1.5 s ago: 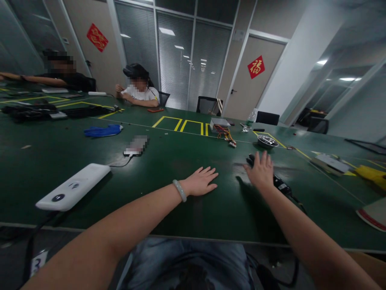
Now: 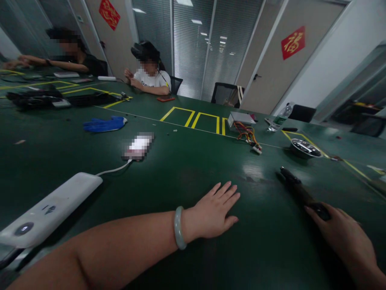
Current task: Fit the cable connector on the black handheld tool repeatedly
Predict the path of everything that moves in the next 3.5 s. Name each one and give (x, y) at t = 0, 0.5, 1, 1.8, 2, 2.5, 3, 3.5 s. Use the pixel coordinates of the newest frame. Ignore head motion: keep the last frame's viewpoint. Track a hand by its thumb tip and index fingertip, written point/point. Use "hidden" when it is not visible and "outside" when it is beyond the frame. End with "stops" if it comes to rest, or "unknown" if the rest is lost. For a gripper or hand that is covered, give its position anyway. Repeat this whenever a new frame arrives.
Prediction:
black corded electric screwdriver: (311, 201) (257, 230) (216, 280) (216, 234) (216, 231) (216, 225) (214, 217) (211, 211)
left hand: (240, 221)/(244, 196) (258, 239)/(271, 210) (244, 229)/(251, 207) (250, 224)/(248, 216) (249, 223)/(248, 217) (249, 224)/(249, 217) (250, 221)/(249, 214) (250, 221)/(248, 215)
right hand: (308, 209)/(312, 206) (248, 218)/(245, 201) (254, 232)/(253, 208) (300, 260)/(293, 249) (286, 267)/(278, 255) (258, 233)/(255, 233) (261, 218)/(257, 213) (260, 219)/(252, 211)

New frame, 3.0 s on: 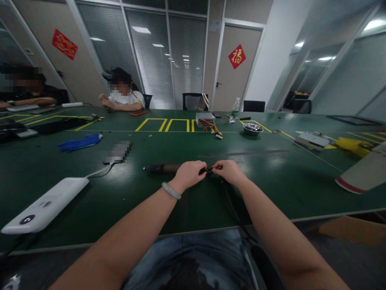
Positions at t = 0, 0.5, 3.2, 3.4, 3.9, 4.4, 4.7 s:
black corded electric screwdriver: (176, 169) (176, 169) (260, 163) (260, 163) (263, 162) (205, 164) (180, 169)
right hand: (214, 171)/(213, 170) (212, 171)/(209, 170) (192, 169)/(188, 162) (233, 153)/(243, 145) (257, 161)/(265, 165) (210, 168)/(211, 161) (195, 175)/(192, 162)

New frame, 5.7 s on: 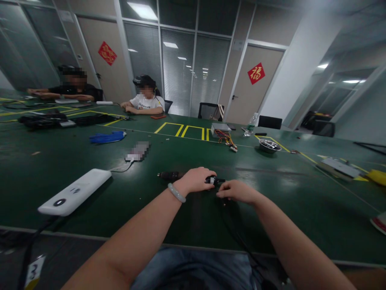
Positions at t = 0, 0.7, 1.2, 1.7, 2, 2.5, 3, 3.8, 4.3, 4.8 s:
black corded electric screwdriver: (188, 178) (191, 179) (190, 179) (189, 179) (189, 178) (190, 177) (284, 183) (299, 187) stops
left hand: (215, 186)/(217, 176) (219, 184)/(218, 180) (221, 183)/(218, 181) (219, 183)/(218, 181) (218, 183)/(218, 180) (221, 183)/(221, 173) (222, 187)/(222, 171) (221, 188)/(223, 178) (217, 192)/(224, 180) unknown
right hand: (218, 195)/(220, 197) (226, 183)/(227, 184) (226, 185)/(225, 185) (225, 184)/(223, 183) (224, 182)/(221, 184) (225, 179)/(223, 179) (313, 206)/(311, 204) (231, 175)/(229, 161) (202, 188)/(196, 180) (206, 186)/(200, 176)

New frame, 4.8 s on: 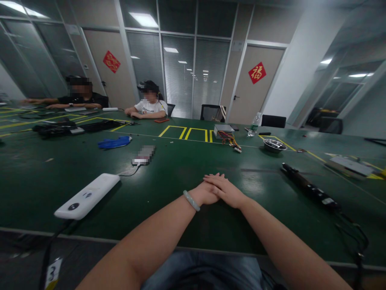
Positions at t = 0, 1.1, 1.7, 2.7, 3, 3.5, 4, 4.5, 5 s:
black corded electric screwdriver: (309, 187) (302, 184) (217, 179) (212, 183) (213, 184) (208, 181) (205, 179) (207, 179) (210, 178)
right hand: (212, 187)/(206, 178) (301, 184)/(308, 185) (232, 185)/(227, 178) (260, 220)/(261, 203) (234, 207)/(239, 210) (230, 189)/(230, 193) (236, 183)/(236, 184) (240, 188)/(242, 190) (241, 189)/(242, 189)

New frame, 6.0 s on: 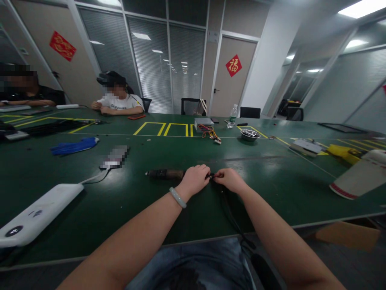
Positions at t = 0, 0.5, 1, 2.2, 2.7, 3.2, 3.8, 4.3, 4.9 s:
black corded electric screwdriver: (179, 175) (178, 175) (178, 175) (260, 168) (264, 170) (270, 170) (270, 170) (270, 170) (259, 165)
left hand: (210, 178)/(209, 176) (210, 178)/(208, 176) (209, 178)/(208, 176) (207, 177)/(206, 163) (205, 176)/(201, 166) unknown
right hand: (215, 180)/(215, 180) (215, 179)/(214, 179) (214, 176)/(212, 176) (287, 186)/(289, 188) (256, 172)/(263, 167) (189, 175)/(183, 170) (194, 175)/(187, 169) (262, 162)/(275, 160) (257, 166)/(263, 165)

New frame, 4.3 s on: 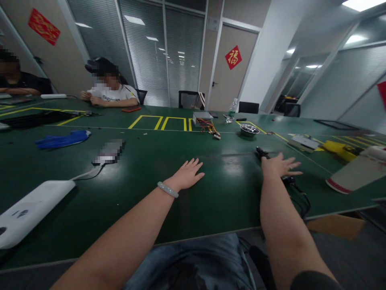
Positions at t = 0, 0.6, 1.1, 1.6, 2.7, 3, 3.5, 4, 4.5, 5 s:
black corded electric screwdriver: (273, 164) (261, 161) (182, 166) (183, 164) (179, 166) stops
right hand: (262, 158)/(275, 156) (257, 162)/(262, 161) (200, 171)/(197, 155) (222, 185)/(220, 176) (226, 158)/(225, 157) (215, 154)/(214, 154) (216, 169)/(214, 169) (212, 171)/(210, 171) (212, 171)/(209, 170) (210, 170)/(208, 167)

